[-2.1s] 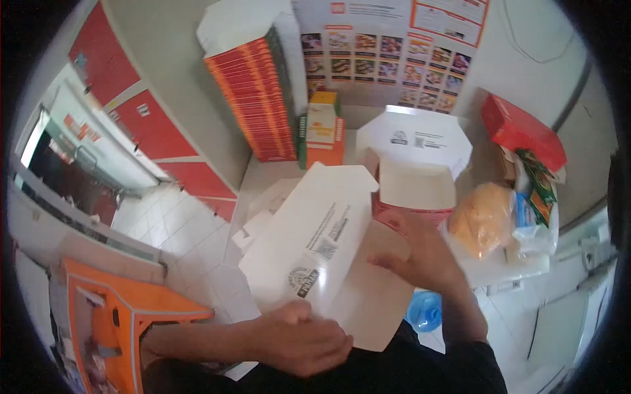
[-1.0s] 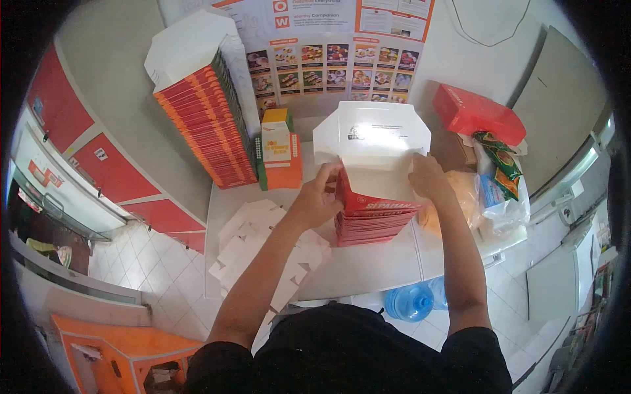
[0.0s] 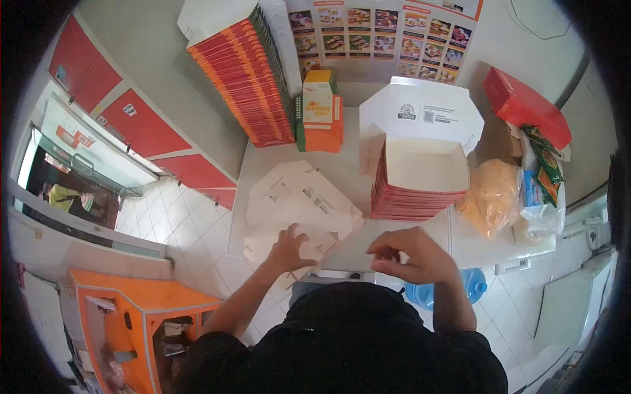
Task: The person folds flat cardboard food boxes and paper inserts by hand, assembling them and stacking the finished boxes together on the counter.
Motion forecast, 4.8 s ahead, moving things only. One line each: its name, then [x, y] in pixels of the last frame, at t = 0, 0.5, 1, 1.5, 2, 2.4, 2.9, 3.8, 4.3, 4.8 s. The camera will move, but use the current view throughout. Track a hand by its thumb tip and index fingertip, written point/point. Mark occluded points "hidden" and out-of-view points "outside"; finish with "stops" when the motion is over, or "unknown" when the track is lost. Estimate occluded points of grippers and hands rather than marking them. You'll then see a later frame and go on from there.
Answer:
red and white cardboard food box: [301, 212] [303, 230] [282, 247] [307, 269] [313, 299] [306, 305] [234, 259] [273, 258] [322, 299] [325, 255]
left hand: [308, 266]/[307, 238] [285, 225]/[286, 230] [293, 234]/[306, 226] [308, 266]/[312, 256] [320, 293]/[308, 274] [301, 288]/[278, 261] [243, 268]/[244, 255] [304, 266]/[308, 265] [317, 297]/[311, 284] [332, 315]/[332, 312]
right hand: [376, 265]/[377, 254] [327, 274]/[324, 256] [309, 272]/[301, 244] [347, 243]/[338, 218] [332, 275]/[330, 257] [334, 302]/[324, 268] [292, 276]/[291, 256] [299, 268]/[297, 250] [331, 287]/[326, 276] [365, 229]/[366, 204]

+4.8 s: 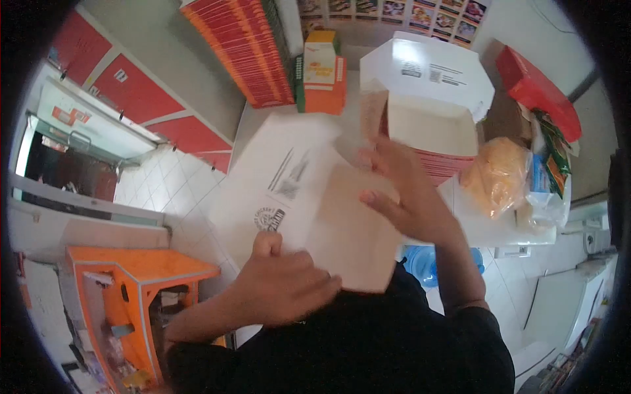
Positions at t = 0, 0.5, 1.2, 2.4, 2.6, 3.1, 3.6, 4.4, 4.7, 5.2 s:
red and white cardboard food box: [315, 217] [463, 65] [430, 106] stops
red and white cardboard food box: [213, 206] [213, 206] [213, 206] [305, 180] [279, 200] [291, 212] [234, 234] [218, 264] [266, 313] [260, 303]
left hand: [322, 288]/[322, 284] [396, 111]/[386, 79] [387, 124]/[401, 108] [284, 189]/[293, 179] [286, 209]/[296, 196] [288, 216]/[297, 206] [293, 224]/[304, 214] [279, 241]/[272, 222] [287, 278]/[276, 256] [283, 268]/[255, 241]
right hand: [364, 191]/[366, 162] [469, 105]/[480, 90] [470, 118]/[472, 108] [303, 251]/[296, 208] [305, 242]/[305, 195] [312, 238]/[301, 213] [308, 223]/[300, 202] [272, 255]/[271, 215] [300, 269]/[293, 247] [305, 278]/[281, 247]

